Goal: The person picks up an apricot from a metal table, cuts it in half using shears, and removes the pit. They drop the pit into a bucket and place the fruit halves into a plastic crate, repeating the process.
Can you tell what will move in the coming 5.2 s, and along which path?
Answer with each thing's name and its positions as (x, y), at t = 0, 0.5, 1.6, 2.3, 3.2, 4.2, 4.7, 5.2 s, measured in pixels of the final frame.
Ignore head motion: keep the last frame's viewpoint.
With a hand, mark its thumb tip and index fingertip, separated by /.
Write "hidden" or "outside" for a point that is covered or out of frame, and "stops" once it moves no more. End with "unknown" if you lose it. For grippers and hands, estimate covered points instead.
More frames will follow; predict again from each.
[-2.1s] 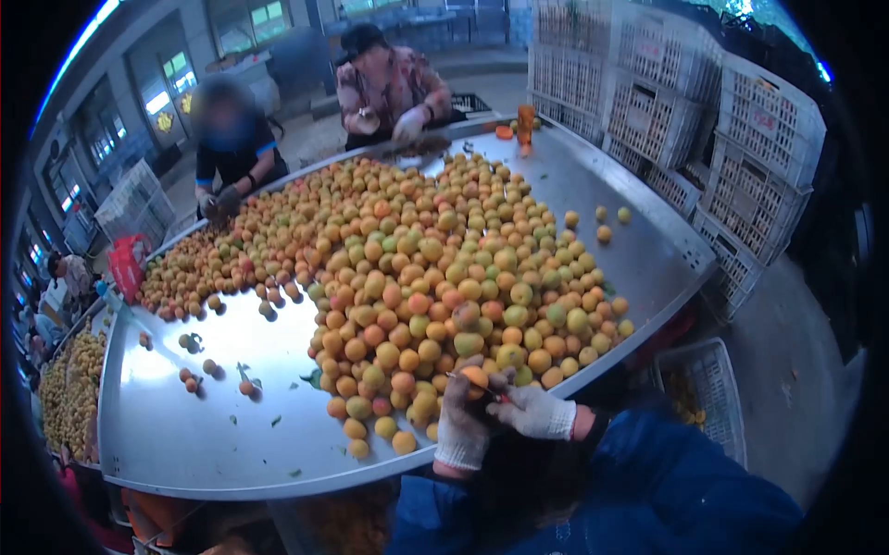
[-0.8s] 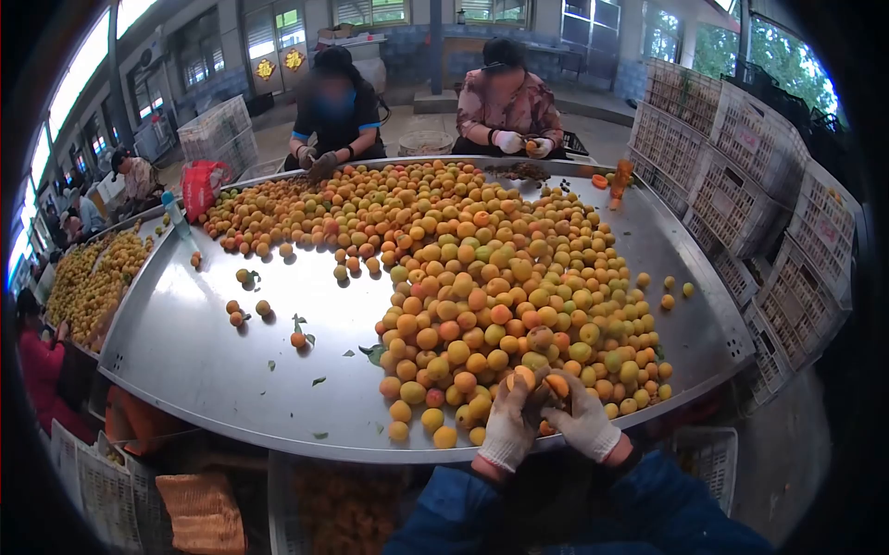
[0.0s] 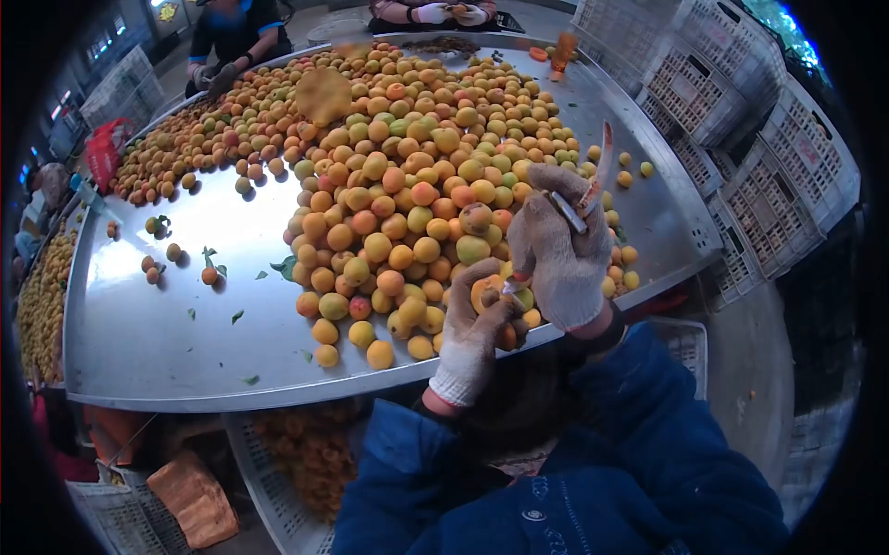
red-handled curved cutting tool: (578, 215) (574, 201) (257, 143) (233, 158) hidden hidden (648, 350) (728, 351)
orange apricot: (493, 301) (489, 301) hidden hidden hidden hidden hidden (525, 455)
left hand: (504, 302)/(493, 269) (500, 303)/(489, 279) (520, 318)/(525, 310) (537, 344)/(531, 346) (545, 357)/(544, 349) (553, 348)/(548, 340) (555, 397)/(552, 395) (518, 442)/(532, 413)
right hand: (530, 211)/(535, 174) (548, 204)/(531, 180) (259, 179)/(254, 133) (234, 183)/(230, 143) (256, 166)/(254, 135) (577, 284)/(569, 247) (638, 344)/(634, 334) (688, 375)/(698, 321)

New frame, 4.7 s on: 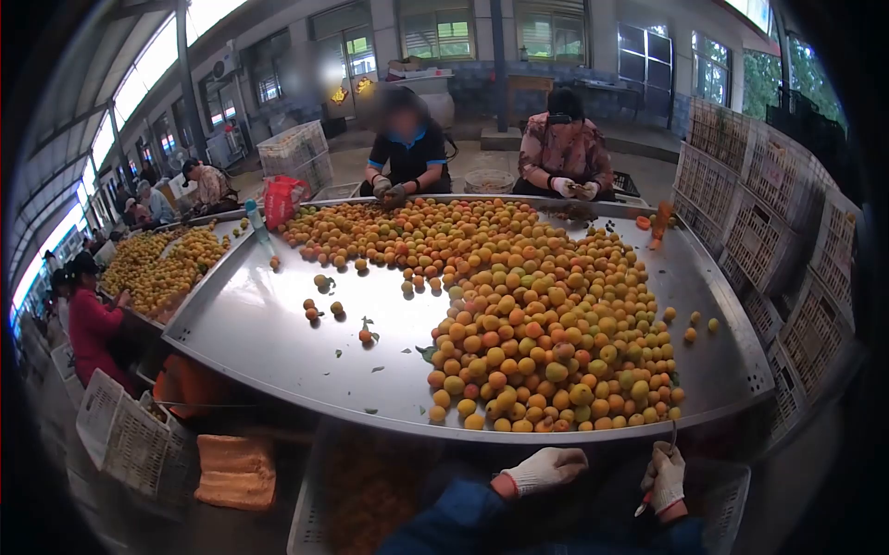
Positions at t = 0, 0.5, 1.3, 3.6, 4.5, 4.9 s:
red-handled curved cutting tool: (667, 458) (692, 423) (534, 506) (644, 392) (682, 515) (671, 455)
orange apricot: hidden (544, 452) (437, 488) (399, 490) hidden hidden
left hand: (581, 465)/(580, 468) (542, 435)/(555, 430) (444, 476)/(453, 471) (393, 474)/(398, 473) (444, 304)/(439, 304) (547, 368)/(545, 361)
right hand: (658, 451)/(658, 445) (659, 436)/(666, 400) (521, 517)/(514, 504) (630, 412)/(632, 410) (677, 520)/(682, 520) (662, 462)/(657, 463)

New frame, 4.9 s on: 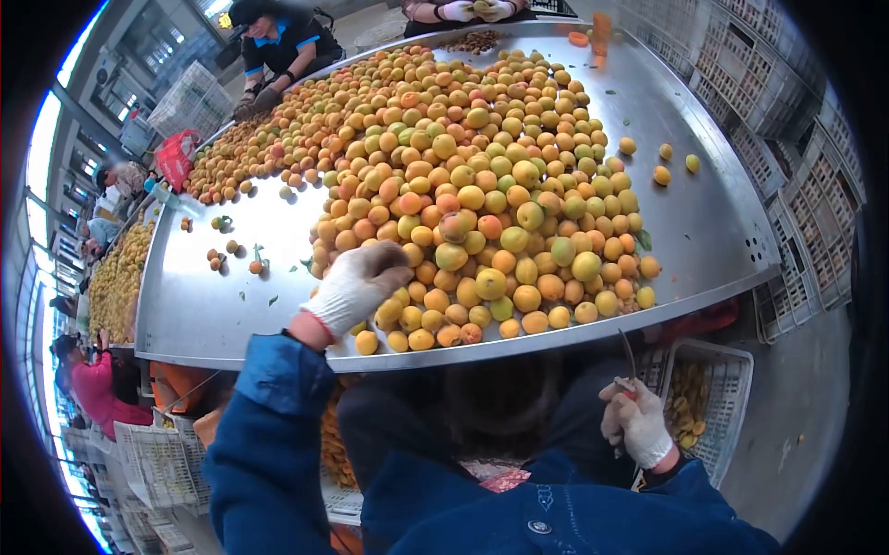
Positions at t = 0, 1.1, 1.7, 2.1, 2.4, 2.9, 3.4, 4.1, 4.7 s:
red-handled curved cutting tool: (632, 388) (640, 393) (551, 423) (514, 464) (496, 457) (488, 469) (471, 456) (502, 474) (497, 472)
orange apricot with red blush: hidden (498, 215) (487, 432) (475, 461) (467, 471) (459, 472) (442, 470) (441, 447) (442, 452)
left hand: (405, 273)/(406, 261) (505, 230)/(502, 207) (467, 404)/(492, 394) (433, 438)/(488, 436) (433, 463)/(481, 446) (431, 468)/(476, 447) (426, 467)/(454, 451) (393, 437)/(448, 419) (398, 441)/(453, 422)
right hand: (616, 399)/(611, 397) (641, 392)/(629, 396) (542, 440)/(531, 438) (500, 481)/(500, 467) (492, 474)/(484, 469) (474, 490)/(486, 478) (456, 472)/(460, 462) (484, 485)/(492, 477) (481, 487)/(493, 477)

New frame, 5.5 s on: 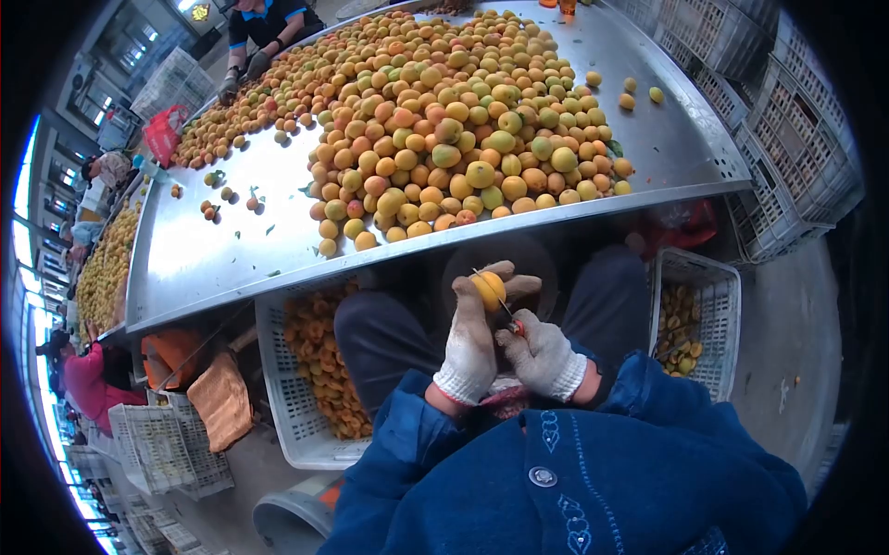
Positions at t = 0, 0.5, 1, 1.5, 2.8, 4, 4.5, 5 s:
red-handled curved cutting tool: (514, 325) (526, 319) (516, 319) (518, 320) (535, 331) (597, 243) (600, 272) (595, 256)
orange apricot with red blush: (486, 290) (498, 292) (493, 291) (491, 293) (518, 314) (514, 318) (526, 332) (535, 338)
left hand: (462, 279)/(505, 265) (479, 287)/(502, 267) (463, 281)/(497, 265) (458, 276)/(511, 279) (526, 321)/(523, 283) (523, 322)/(520, 286) (538, 340)/(535, 303) (548, 346)/(547, 308)
right hand: (497, 339)/(507, 332) (508, 331)/(519, 326) (502, 331)/(511, 314) (501, 334)/(497, 321) (532, 345)/(534, 301) (547, 259)/(545, 236) (553, 272)/(561, 239) (583, 234)/(571, 240)

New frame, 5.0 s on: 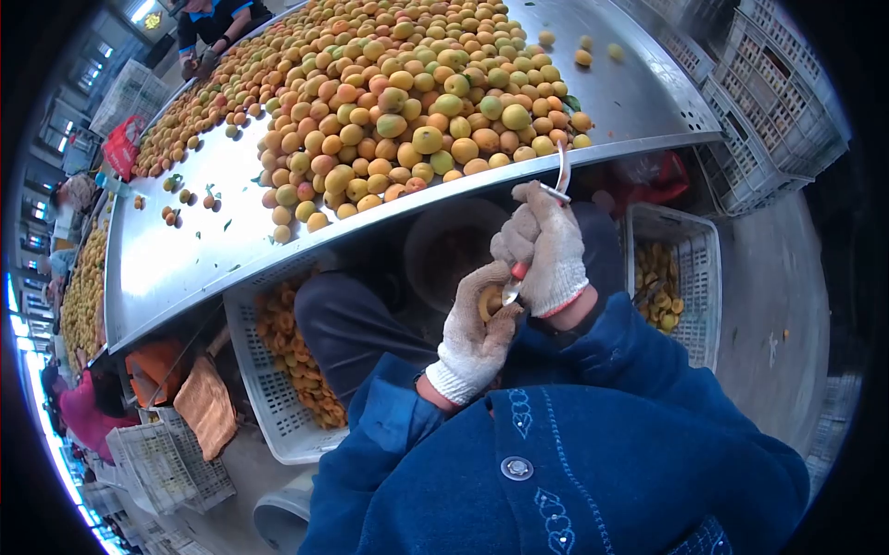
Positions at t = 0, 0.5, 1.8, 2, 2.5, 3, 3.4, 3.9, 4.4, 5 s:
red-handled curved cutting tool: (550, 208) (573, 204) (486, 233) (487, 231) (480, 285) (521, 320) (584, 238) (570, 239) stops
orange apricot with red blush: (493, 302) (489, 294) (467, 267) (481, 287) (259, 295) hidden hidden hidden hidden hidden
large yellow apricot with brown blemish: (392, 100) (392, 100) (392, 100) (392, 100) (392, 100) (392, 100) (392, 100) (395, 96) (402, 121) (400, 169)
left hand: (509, 310)/(502, 269) (511, 298)/(500, 264) (485, 271)/(488, 262) (487, 286)/(483, 272) (272, 291)/(266, 274) (267, 236)/(262, 228) (361, 154)/(345, 144) (406, 103)/(374, 94) (413, 138)/(380, 92) (401, 182)/(390, 149)
right hand: (534, 185)/(521, 193) (535, 196)/(533, 178) (465, 245)/(467, 228) (465, 254)/(478, 233) (469, 306)/(472, 303) (509, 343)/(511, 336) (571, 244)/(580, 234) (563, 242)/(576, 242) stops

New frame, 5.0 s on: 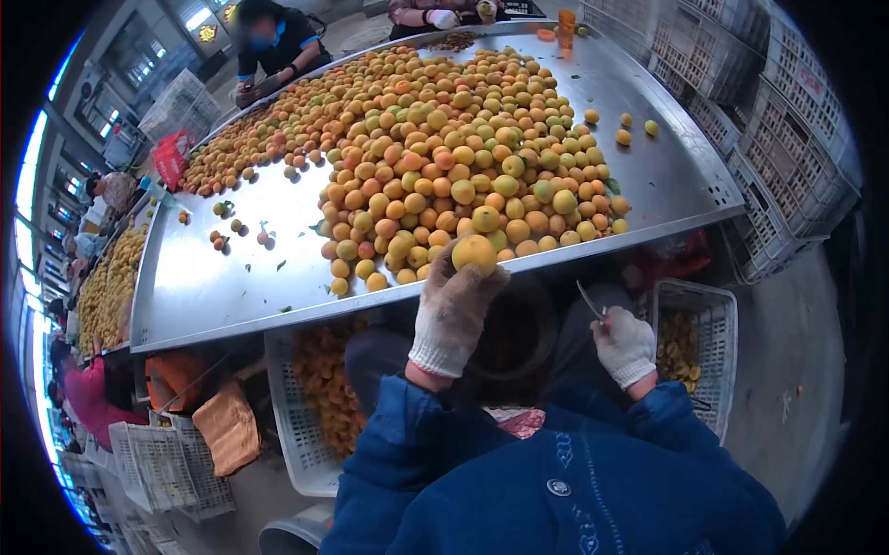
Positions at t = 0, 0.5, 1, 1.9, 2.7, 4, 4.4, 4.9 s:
red-handled curved cutting tool: (603, 322) (606, 322) (613, 320) (561, 351) (543, 352) (580, 348) (577, 329) (545, 315)
large yellow apricot with brown blemish: (474, 255) (470, 292) (472, 334) (509, 339) (514, 354) (570, 353) (567, 326) (531, 300)
left hand: (478, 271)/(468, 238) (432, 287)/(495, 277) (457, 305)/(514, 304) (529, 370)/(507, 310) (513, 371)/(511, 326) (577, 364)/(569, 330) (577, 330)/(568, 313) (535, 305)/(533, 289)
right hand: (598, 325)/(610, 324) (597, 327)/(612, 325) (603, 324)/(617, 325) (545, 371)/(549, 356) (533, 372)/(540, 361) (574, 348)/(557, 374) (572, 333)/(561, 345) (538, 318)/(540, 325)

